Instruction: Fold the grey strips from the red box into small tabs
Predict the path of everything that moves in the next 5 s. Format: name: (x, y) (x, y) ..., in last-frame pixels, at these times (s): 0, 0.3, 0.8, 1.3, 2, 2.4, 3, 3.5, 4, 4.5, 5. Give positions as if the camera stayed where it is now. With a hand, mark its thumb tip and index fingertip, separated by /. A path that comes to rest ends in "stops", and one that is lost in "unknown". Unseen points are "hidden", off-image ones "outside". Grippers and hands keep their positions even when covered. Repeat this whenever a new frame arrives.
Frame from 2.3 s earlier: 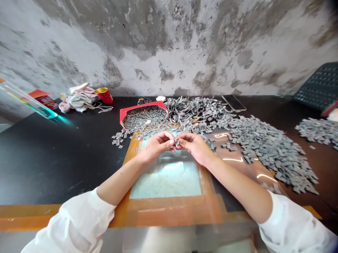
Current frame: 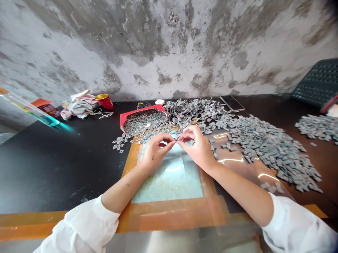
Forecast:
grey fabric strip: (176, 141) (177, 140) (177, 141) (177, 140) (174, 154) stops
grey fabric strip: hidden hidden hidden hidden hidden hidden (183, 135) (175, 134) (174, 142) (175, 141) (177, 142)
left hand: (175, 142)/(174, 142) (175, 144)/(178, 139) (176, 144)/(175, 142) (176, 144)/(173, 145) (171, 142)/(172, 141) (154, 137)/(156, 135) (152, 141)/(155, 138) (166, 137)/(166, 134) (173, 142)/(175, 140) (173, 141)/(172, 140) (173, 142)/(171, 143)
right hand: (179, 142)/(185, 134) (180, 143)/(188, 137) (181, 142)/(188, 139) (182, 138)/(182, 135) (191, 136)/(190, 135) (187, 145)/(186, 145) (186, 136)/(183, 136) (180, 138)/(178, 133) (176, 143)/(177, 145) (178, 142)/(177, 143) (178, 145)/(174, 142)

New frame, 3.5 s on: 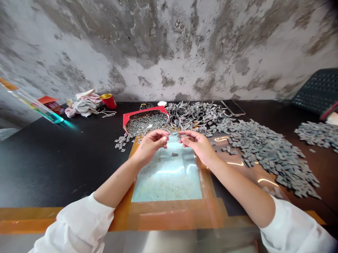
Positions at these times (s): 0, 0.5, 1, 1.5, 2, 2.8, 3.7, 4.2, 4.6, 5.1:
grey fabric strip: (177, 135) (176, 143) (177, 142) (179, 143) (176, 144) (176, 146) (177, 144) (176, 146) (176, 146) (178, 144)
left hand: (168, 138)/(168, 135) (175, 143)/(176, 141) (175, 142)/(174, 141) (175, 143)/(173, 144) (175, 144)/(175, 144) (176, 146)/(171, 142) (176, 149)/(176, 145) (176, 147)/(174, 146) (176, 147)/(170, 137) (176, 146)/(174, 145)
right hand: (182, 139)/(179, 134) (178, 144)/(178, 146) (180, 143)/(179, 144) (180, 146)/(176, 143) (177, 148)/(175, 144) (178, 147)/(175, 143) (179, 145)/(181, 137) (178, 146)/(177, 145) (178, 145)/(174, 145) (178, 144)/(175, 141)

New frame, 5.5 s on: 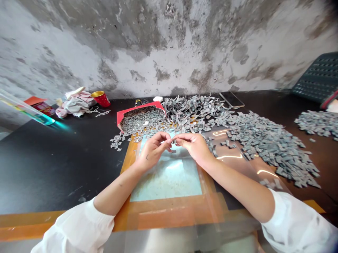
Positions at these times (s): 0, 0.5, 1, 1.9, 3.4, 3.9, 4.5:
right hand: (175, 141)/(172, 138) (178, 137)/(177, 136) (175, 141)/(172, 139) (176, 142)/(172, 143) (177, 141)/(188, 139) (177, 140)/(187, 140) (177, 139)/(174, 134)

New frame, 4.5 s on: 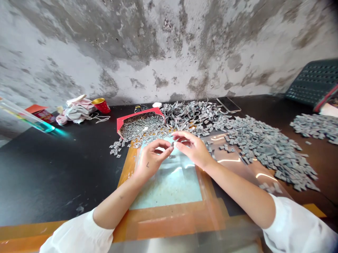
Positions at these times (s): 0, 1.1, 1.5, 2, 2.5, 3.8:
grey fabric strip: (173, 144) (175, 152) (168, 168) (174, 175) stops
grey fabric strip: hidden hidden hidden hidden (183, 140) (170, 152)
left hand: (172, 148)/(170, 147) (163, 141)/(159, 137) (140, 130)/(137, 127) (148, 145)/(149, 142) (150, 156)/(149, 152) (168, 154)/(163, 152)
right hand: (176, 144)/(174, 139) (175, 152)/(173, 152) (174, 161)/(173, 162) (171, 163)/(174, 161) (187, 139)/(185, 141) (171, 152)/(172, 144)

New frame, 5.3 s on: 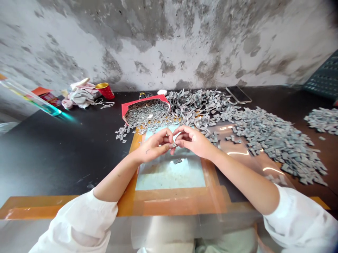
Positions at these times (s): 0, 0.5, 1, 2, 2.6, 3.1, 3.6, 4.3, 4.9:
grey fabric strip: (174, 142) (174, 139) (175, 139) (177, 141) (176, 138) (177, 135) (176, 137) (177, 136) (176, 138)
left hand: (175, 145)/(170, 144) (172, 140)/(175, 139) (172, 140)/(172, 139) (175, 141)/(166, 132) (176, 142)/(176, 136) (175, 136)/(173, 136) (175, 137)/(174, 139) (170, 140)/(173, 136) (175, 142)/(172, 142)
right hand: (176, 143)/(174, 137) (176, 144)/(173, 138) (175, 145)/(173, 139) (175, 144)/(174, 139) (177, 138)/(177, 126) (180, 134)/(178, 131) (177, 139)/(173, 134) (179, 137)/(177, 134) (177, 138)/(174, 136)

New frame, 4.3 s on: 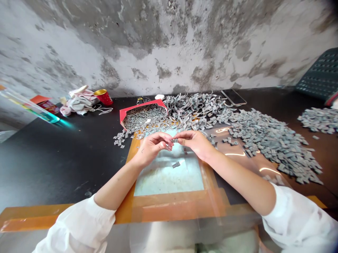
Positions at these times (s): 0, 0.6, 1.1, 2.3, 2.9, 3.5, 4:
left hand: (168, 144)/(171, 141) (172, 146)/(170, 146) (173, 147)/(172, 148) (173, 143)/(172, 143) stops
right hand: (176, 142)/(174, 138) (175, 142)/(172, 140) (176, 143)/(172, 143) (178, 139)/(178, 128) (181, 142)/(184, 138) (180, 138)/(182, 133) (176, 141)/(174, 140)

